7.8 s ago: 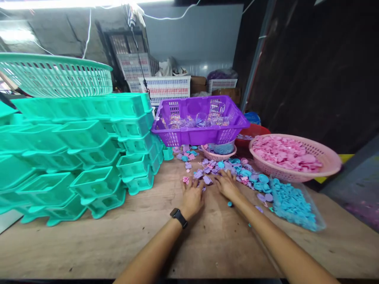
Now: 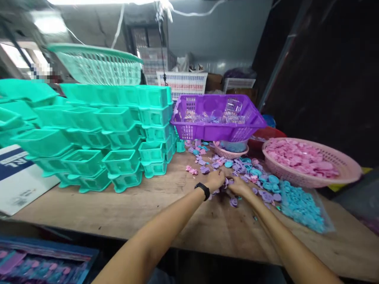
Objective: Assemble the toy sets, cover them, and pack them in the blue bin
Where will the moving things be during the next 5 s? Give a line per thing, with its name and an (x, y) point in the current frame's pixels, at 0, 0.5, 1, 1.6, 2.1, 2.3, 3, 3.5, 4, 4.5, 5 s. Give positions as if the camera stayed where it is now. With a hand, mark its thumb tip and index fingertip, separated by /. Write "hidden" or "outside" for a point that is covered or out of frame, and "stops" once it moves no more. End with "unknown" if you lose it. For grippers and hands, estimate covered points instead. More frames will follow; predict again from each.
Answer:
handful of purple plastic parts: (226, 185) (224, 194) stops
purple plastic disc: hidden hidden hidden hidden hidden hidden (217, 209) (234, 221) (236, 224) (238, 221) (234, 219)
purple plastic disc: hidden hidden hidden hidden hidden hidden hidden (218, 210) (218, 210) (222, 213) (226, 217)
left hand: (230, 175)/(226, 174) (205, 180)/(209, 175) (217, 179)/(219, 178) (200, 172)/(205, 170) (206, 190)/(209, 194) (200, 189)/(203, 192) (199, 210)/(199, 202) (197, 210)/(197, 215) (198, 201)/(200, 199) (221, 215)/(219, 218) (224, 220)/(223, 219)
right hand: (219, 177)/(222, 179) (239, 185)/(234, 184) (230, 180)/(225, 178) (230, 184)/(225, 183) (221, 197)/(217, 195) (213, 199)/(209, 195) (219, 208)/(216, 207) (234, 219)/(234, 222) (237, 223)/(237, 225) (241, 221)/(240, 220) (239, 219)/(236, 219)

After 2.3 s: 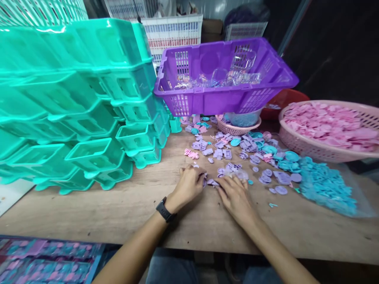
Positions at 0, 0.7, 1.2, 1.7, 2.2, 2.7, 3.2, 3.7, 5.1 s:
purple plastic disc: hidden (225, 199) (246, 213) (249, 216) (250, 211) (246, 209) (242, 207) hidden hidden
purple plastic disc: hidden hidden (226, 200) (226, 200) (230, 203) (235, 207) (236, 208) (235, 206) (233, 204)
left hand: (202, 176)/(206, 179) (203, 201)/(202, 193) (200, 202)/(201, 207) (201, 192)/(203, 190) (230, 206)/(227, 208) (233, 211)/(232, 209) (235, 211)/(233, 208) (235, 210)/(231, 210) (228, 210)/(227, 208)
right hand: (220, 187)/(214, 182) (227, 199)/(223, 196) (247, 213)/(245, 212) (252, 218)/(249, 215) (255, 212)/(251, 208) (254, 212)/(247, 208) (245, 212)/(242, 204) (246, 202)/(248, 203) (232, 204)/(233, 204)

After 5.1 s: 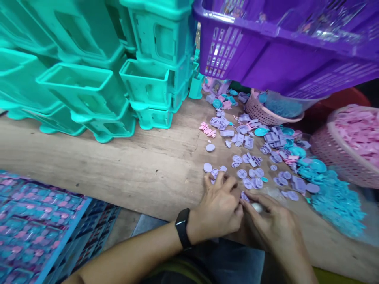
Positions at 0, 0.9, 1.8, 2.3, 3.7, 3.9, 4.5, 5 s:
purple plastic disc: hidden hidden hidden hidden (244, 178) (240, 176) (243, 195) (240, 192)
left hand: (238, 202)/(236, 198) (204, 169)/(200, 174) (247, 203)/(241, 197) (246, 204)/(248, 200) (240, 181)/(239, 175) (238, 179)/(237, 176) (240, 198)/(233, 196) (229, 192)/(227, 193)
right hand: (246, 197)/(242, 196) (241, 168)/(234, 162) (270, 202)/(263, 193) (268, 211)/(268, 205) (277, 204)/(271, 199) (240, 211)/(234, 203) (247, 197)/(245, 195) (242, 194)/(237, 195)

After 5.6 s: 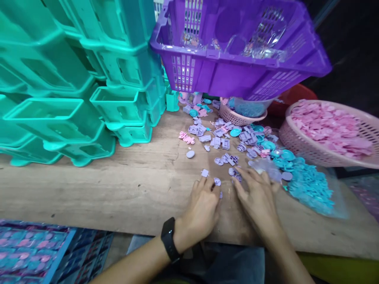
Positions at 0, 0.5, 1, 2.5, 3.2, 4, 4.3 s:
purple plastic disc: (217, 182) (221, 191) (223, 189) hidden hidden hidden hidden
left hand: (216, 198)/(220, 196) (217, 196)/(222, 187) (216, 195)/(222, 190) (211, 189)/(215, 185) (216, 182)/(219, 184) (177, 141)/(184, 138) (181, 148)/(188, 146)
right hand: (237, 177)/(233, 171) (237, 191)/(236, 183) (223, 194)/(223, 189) (243, 202)/(242, 197) (250, 158)/(245, 157) (229, 134)/(226, 136) (226, 138)/(224, 137)

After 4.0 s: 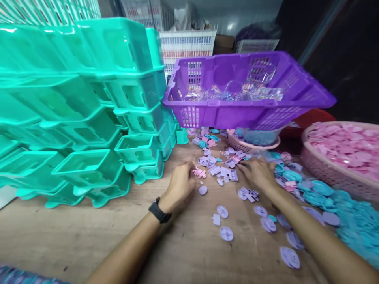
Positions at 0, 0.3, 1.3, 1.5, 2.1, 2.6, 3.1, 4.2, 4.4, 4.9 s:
left hand: (188, 176)/(195, 173) (192, 184)/(199, 181) (214, 208)/(216, 213) (217, 189)/(219, 188) (239, 217)/(234, 218) (227, 226)/(233, 227) (208, 204)/(211, 210) (194, 166)/(196, 166) (193, 168)/(195, 169) (189, 172)/(194, 164)
right hand: (242, 165)/(239, 166) (240, 170)/(237, 169) (223, 213)/(221, 213) (224, 214)/(223, 217) (249, 234)/(241, 222) (251, 235)/(248, 236) (233, 237)/(232, 240) (251, 218)/(243, 212) (215, 185)/(209, 184) (197, 171)/(196, 169)

